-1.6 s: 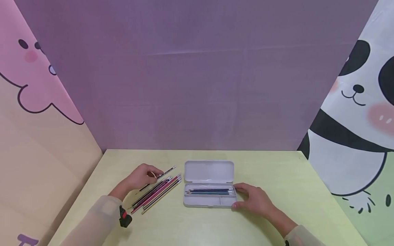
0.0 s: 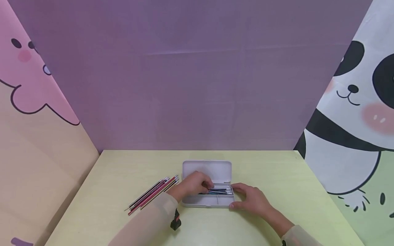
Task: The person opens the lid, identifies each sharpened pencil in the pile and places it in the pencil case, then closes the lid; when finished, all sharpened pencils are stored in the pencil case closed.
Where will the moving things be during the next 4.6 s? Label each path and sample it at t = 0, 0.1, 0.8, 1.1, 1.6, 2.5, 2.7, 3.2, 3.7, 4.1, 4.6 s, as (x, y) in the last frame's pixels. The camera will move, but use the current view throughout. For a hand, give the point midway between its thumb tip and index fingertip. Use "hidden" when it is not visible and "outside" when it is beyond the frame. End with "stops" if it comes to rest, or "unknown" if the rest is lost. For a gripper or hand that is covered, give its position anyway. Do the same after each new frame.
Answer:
black pencil: (145, 193) (145, 193) (145, 193) (145, 193) (145, 193) (145, 193) (144, 192) (144, 189) (143, 186) (156, 179) (193, 183)
left hand: (217, 188) (216, 188) (216, 186) (209, 185) (173, 181) (158, 188) (159, 188) (158, 186) (157, 180) (168, 175) (203, 181)

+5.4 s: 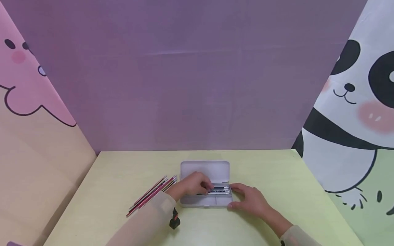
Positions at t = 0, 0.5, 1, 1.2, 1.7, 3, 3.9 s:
red pencil: (148, 193) (148, 193) (148, 193) (148, 193) (148, 193) (148, 187) (156, 178)
left hand: (217, 189) (216, 188) (209, 187) (200, 184) (169, 178) (159, 185) (167, 176)

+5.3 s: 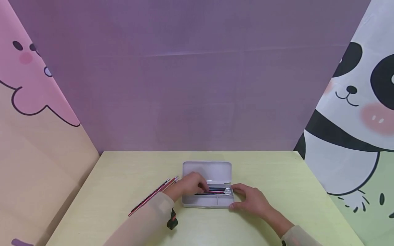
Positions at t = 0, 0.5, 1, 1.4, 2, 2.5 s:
left hand: (213, 189) (214, 189) (194, 176) (191, 173) (192, 171) (191, 169)
right hand: (236, 194) (236, 194) (236, 194) (236, 184) (241, 172) (240, 172)

